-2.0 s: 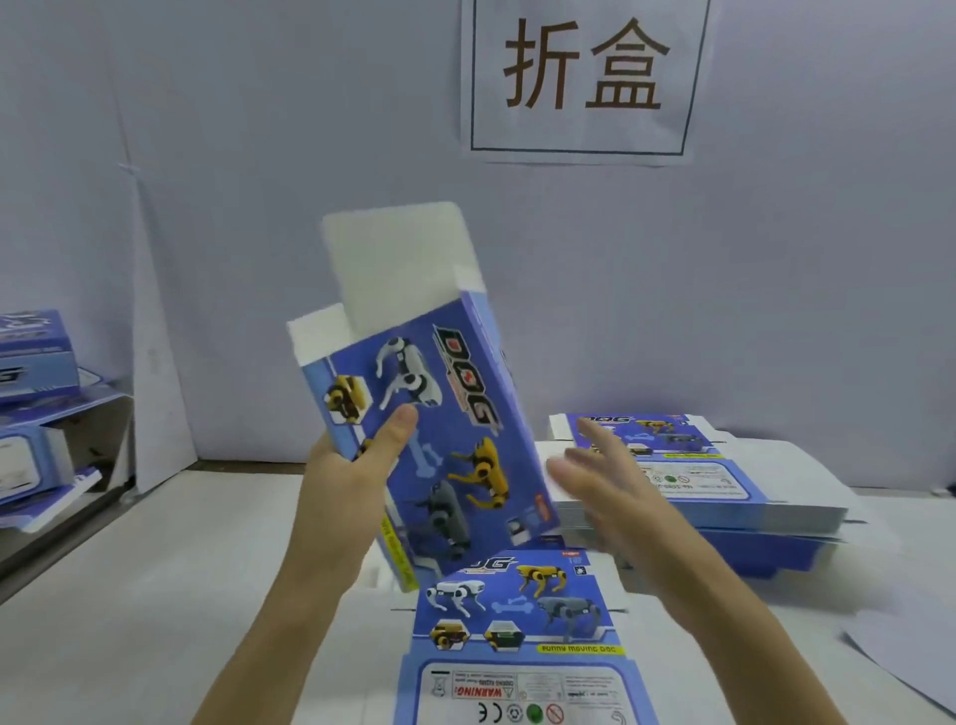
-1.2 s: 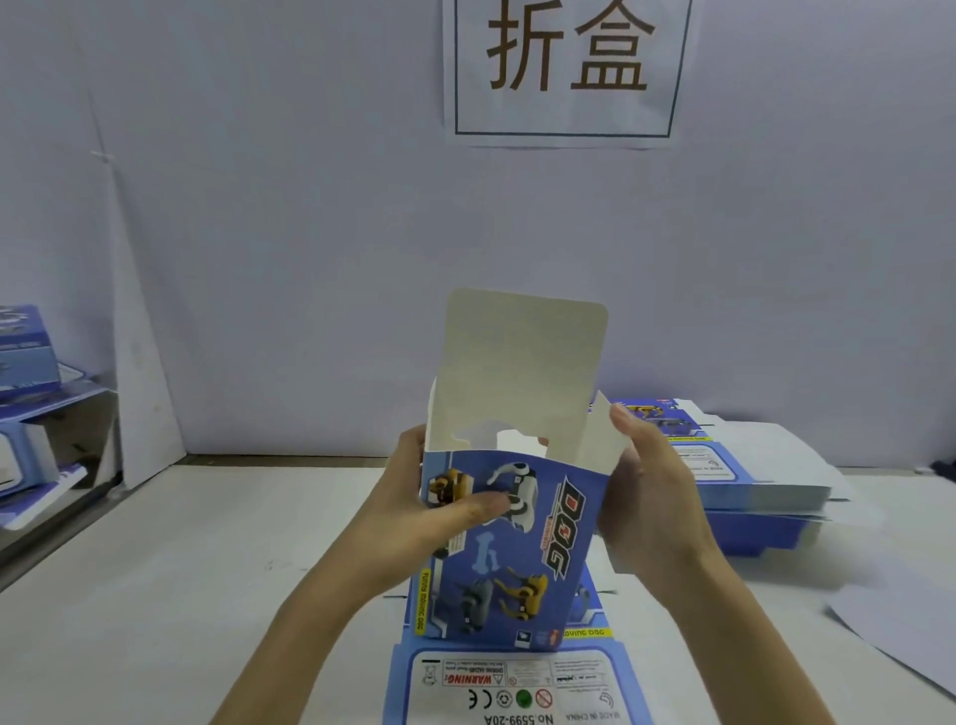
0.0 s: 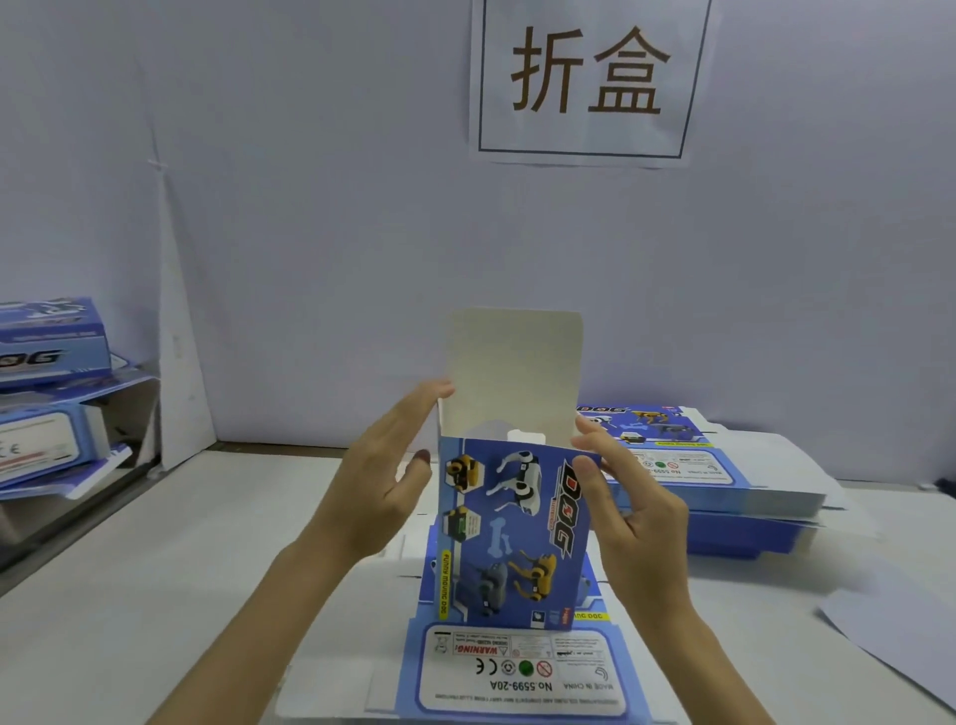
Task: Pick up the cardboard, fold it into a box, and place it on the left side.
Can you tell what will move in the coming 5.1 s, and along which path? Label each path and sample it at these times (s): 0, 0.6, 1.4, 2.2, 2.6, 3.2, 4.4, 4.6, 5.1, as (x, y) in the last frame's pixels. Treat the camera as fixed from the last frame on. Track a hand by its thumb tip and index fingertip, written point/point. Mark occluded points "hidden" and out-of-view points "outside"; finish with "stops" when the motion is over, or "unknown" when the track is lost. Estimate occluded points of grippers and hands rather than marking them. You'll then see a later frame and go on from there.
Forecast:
blue robot dog toy box: (512, 505) (519, 512) (528, 528) (525, 530) (531, 533) (370, 409) outside stops
blue robot dog toy box: (518, 658) (518, 658) (518, 658) (518, 658) (518, 658) (518, 658) (473, 598) (460, 446) (497, 404)
left hand: (423, 451)/(453, 386) (448, 477)/(455, 441) (523, 572)/(485, 504) (514, 572)/(483, 506) (520, 574)/(488, 509) (344, 473)/(358, 462) (441, 514)/(439, 515) (345, 414)/(365, 408) (412, 456)/(469, 432)
right hand: (586, 456)/(578, 430) (580, 462)/(579, 424) (561, 337)/(570, 342) (560, 366)/(542, 351) (542, 348)/(537, 329) (488, 524)/(462, 513) (513, 501)/(492, 479) (580, 441)/(612, 376) (563, 440)/(602, 404)

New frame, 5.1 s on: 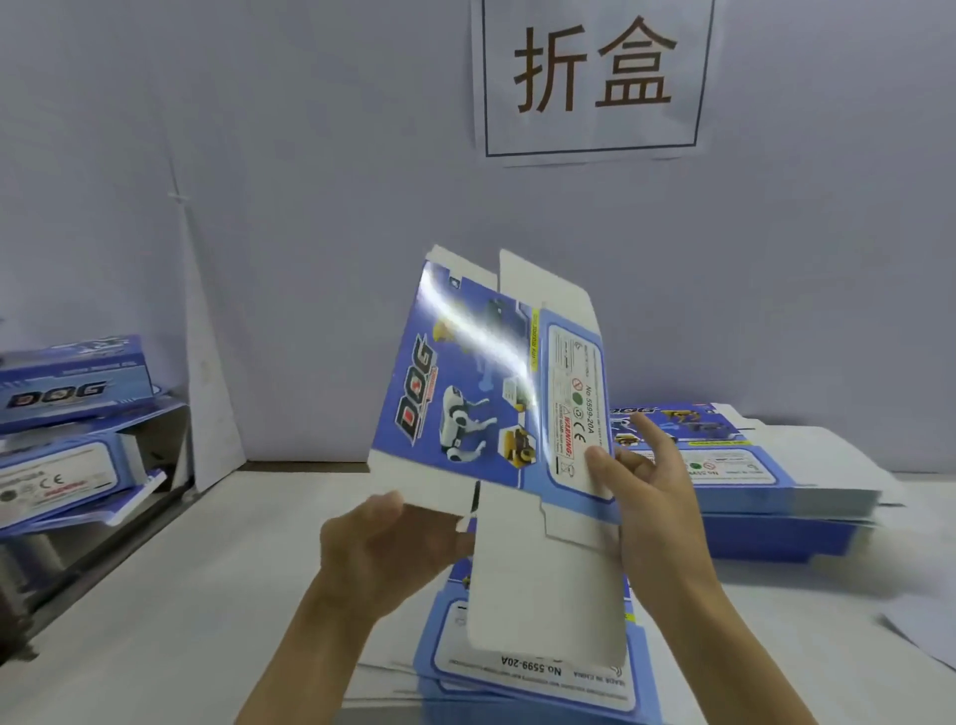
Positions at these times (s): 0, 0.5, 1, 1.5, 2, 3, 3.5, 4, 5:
blue robot dog toy box: (515, 419) (506, 432) (520, 431) (550, 464) (521, 488) (552, 457) (546, 440) (551, 435) (530, 445)
left hand: (433, 472)/(491, 444) (515, 496)/(523, 488) (509, 486)/(514, 441) (508, 519)/(502, 485) (471, 478)/(465, 457) (513, 544)/(483, 416) (519, 514)/(456, 374) (531, 504)/(480, 385) (510, 494)/(475, 391)
right hand: (591, 447)/(629, 406) (502, 505)/(534, 399) (574, 475)/(576, 418) (627, 442)/(597, 462) (591, 452)/(585, 474) (677, 394)/(611, 388) (622, 442)/(617, 472) (613, 432)/(610, 470) (594, 451)/(608, 500)

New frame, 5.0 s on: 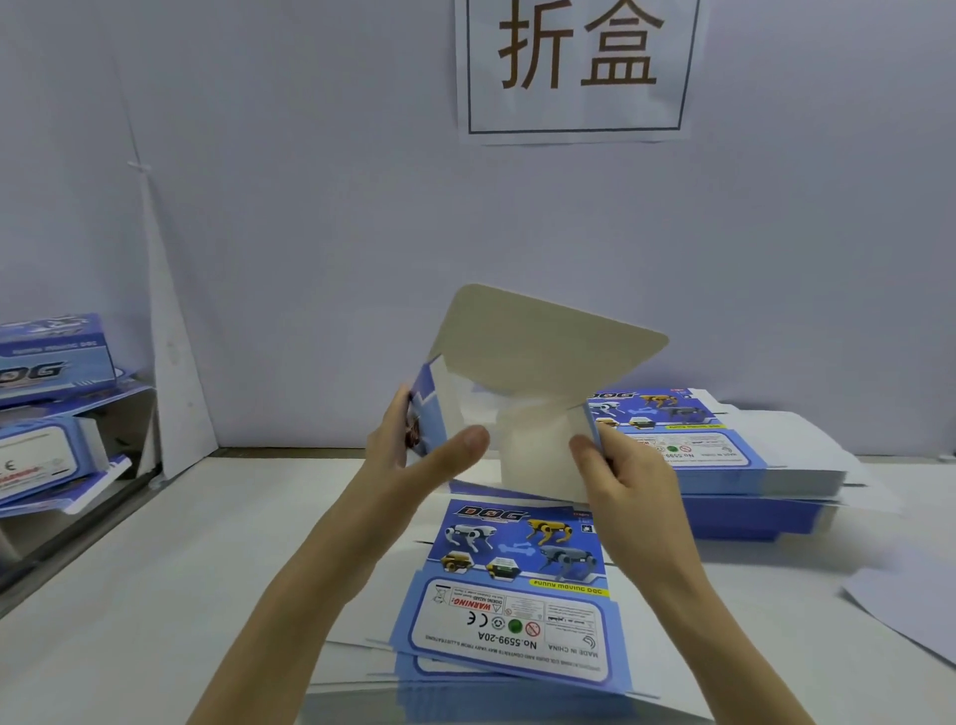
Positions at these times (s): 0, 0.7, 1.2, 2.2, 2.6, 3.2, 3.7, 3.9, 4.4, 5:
blue robot dog toy box: (511, 423) (500, 461) (515, 421) (517, 450) (511, 443) (490, 441) (491, 447) (482, 447) (486, 446) (439, 448)
left hand: (490, 473)/(455, 371) (415, 418)/(424, 384) (528, 538)/(455, 347) (527, 554)/(495, 419) (525, 550)/(493, 381) (538, 548)/(502, 375) (531, 547)/(508, 399) (527, 544)/(502, 400) (533, 538)/(500, 400) (546, 522)/(496, 409)
right hand: (575, 433)/(588, 481) (555, 465)/(550, 469) (554, 438)/(539, 464) (573, 439)/(542, 451) (568, 443)/(532, 449) (651, 402)/(655, 363) (658, 397)/(625, 383) (621, 417)/(608, 383) (636, 404)/(601, 383) (513, 448)/(504, 387)

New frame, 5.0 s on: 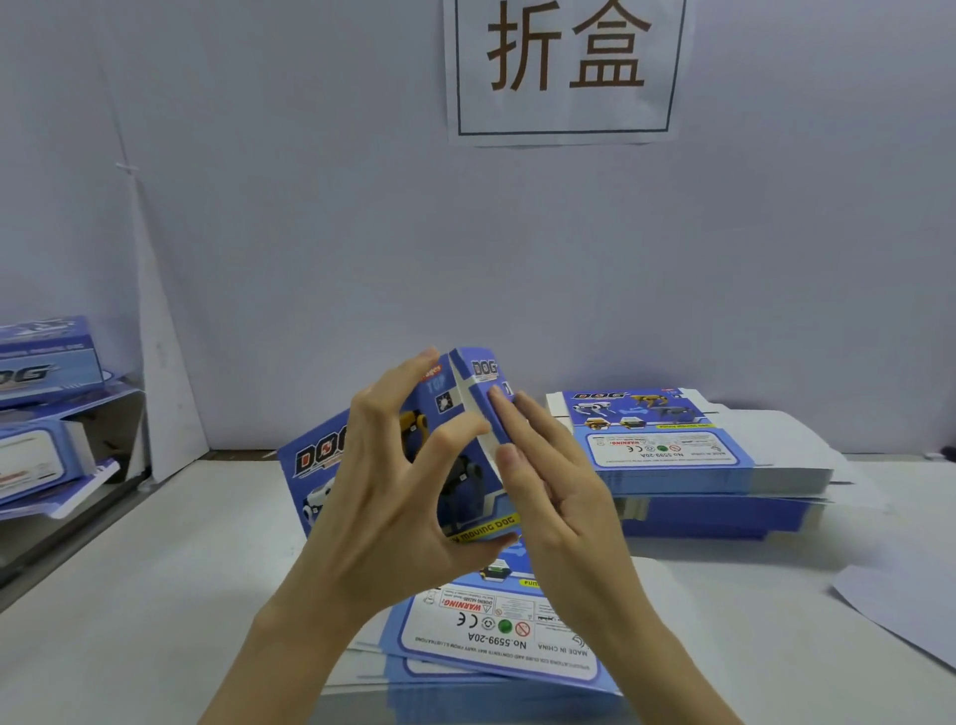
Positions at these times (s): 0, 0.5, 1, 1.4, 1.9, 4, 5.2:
blue robot dog toy box: (426, 448) (458, 397) (473, 418) (506, 414) (524, 381) (491, 521) (516, 527)
left hand: (533, 522)/(483, 410) (546, 470)/(425, 292) (503, 441)/(405, 296) (515, 440)/(425, 312) (369, 398)/(345, 401) (498, 507)/(388, 383) (426, 456)/(422, 410)
right hand: (500, 448)/(489, 388) (526, 436)/(534, 363) (573, 403)/(546, 368) (619, 393)/(590, 352) (661, 413)/(670, 357) (595, 434)/(574, 409) (606, 485)/(591, 444)

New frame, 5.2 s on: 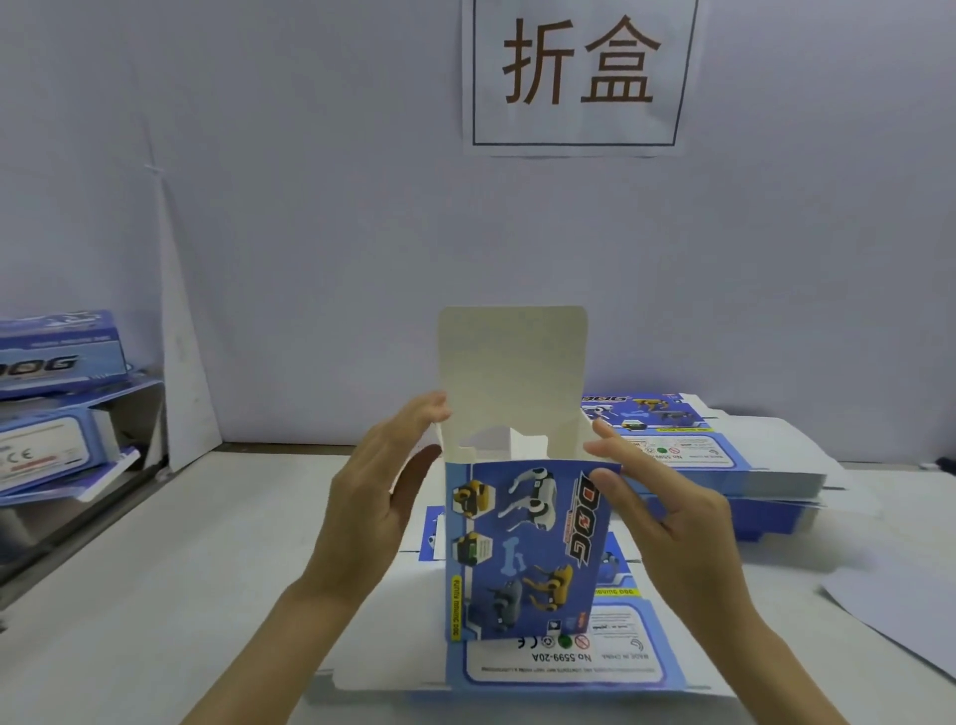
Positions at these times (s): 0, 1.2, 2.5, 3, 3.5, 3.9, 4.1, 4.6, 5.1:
blue robot dog toy box: (523, 516) (509, 507) (547, 538) (540, 533) (542, 532) (543, 533) (540, 531) (497, 482) (494, 460)
left hand: (439, 448)/(437, 405) (493, 556)/(481, 520) (524, 622)/(480, 518) (525, 620)/(482, 513) (522, 622)/(478, 519) (523, 625)/(481, 522) (525, 626)/(479, 517) (478, 530)/(481, 514) (465, 488)/(476, 485)
right hand: (607, 478)/(594, 441) (597, 474)/(601, 420) (538, 404)/(547, 420) (551, 360)/(534, 341) (546, 317)/(531, 339) (517, 339)/(523, 356) (507, 340)/(517, 353) (583, 490)/(575, 457) (541, 521)/(559, 462)

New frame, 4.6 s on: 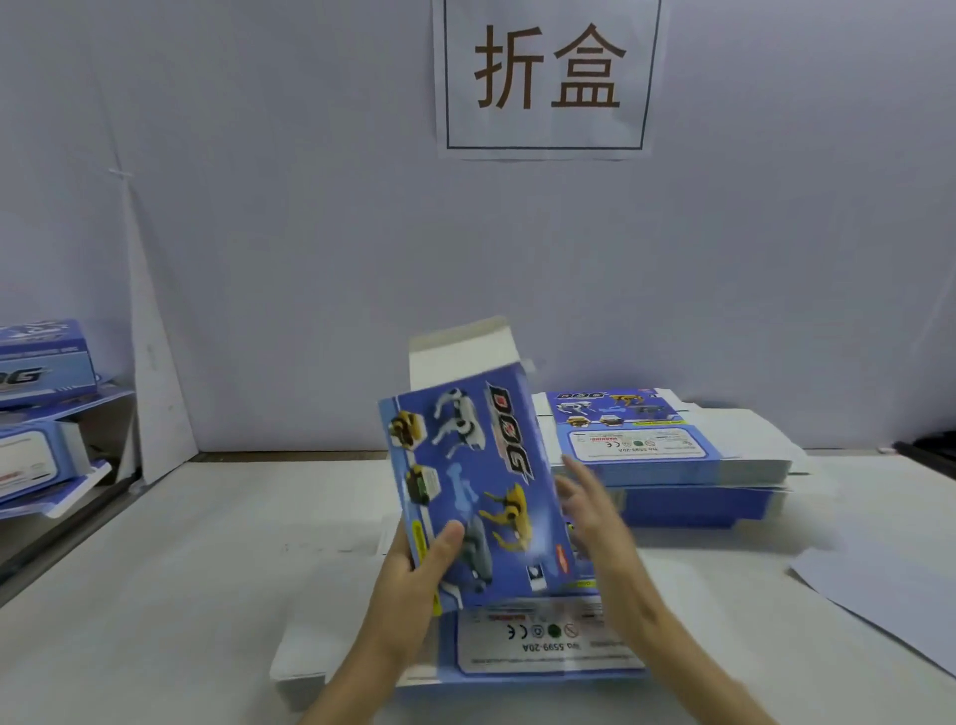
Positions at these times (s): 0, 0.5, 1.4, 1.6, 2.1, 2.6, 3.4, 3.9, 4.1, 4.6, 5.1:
blue robot dog toy box: (478, 478) (475, 457) (498, 382) (520, 394) (514, 415) (482, 385) (121, 259) outside outside hidden hidden
blue robot dog toy box: (538, 628) (538, 628) (538, 628) (538, 628) (538, 628) (538, 628) (538, 628) (556, 573) (576, 577) (527, 562) (486, 366)
left hand: (461, 527)/(465, 512) (447, 486)/(458, 484) (453, 408)/(465, 409) (478, 433)/(470, 372) (472, 437)/(478, 409) (439, 422)/(479, 426) (39, 257)/(106, 271) (466, 547)/(446, 549) (481, 548)/(462, 532) (472, 497)/(459, 484) (449, 428)/(441, 383)
right hand: (562, 484)/(554, 452) (522, 516)/(539, 458) (528, 439)/(540, 375) (553, 423)/(528, 422) (558, 410)/(581, 329) (570, 430)/(569, 342) (437, 559)/(423, 551) (465, 561)/(457, 559) (481, 567)/(471, 560) (509, 536)/(487, 525) (459, 455)/(505, 347)

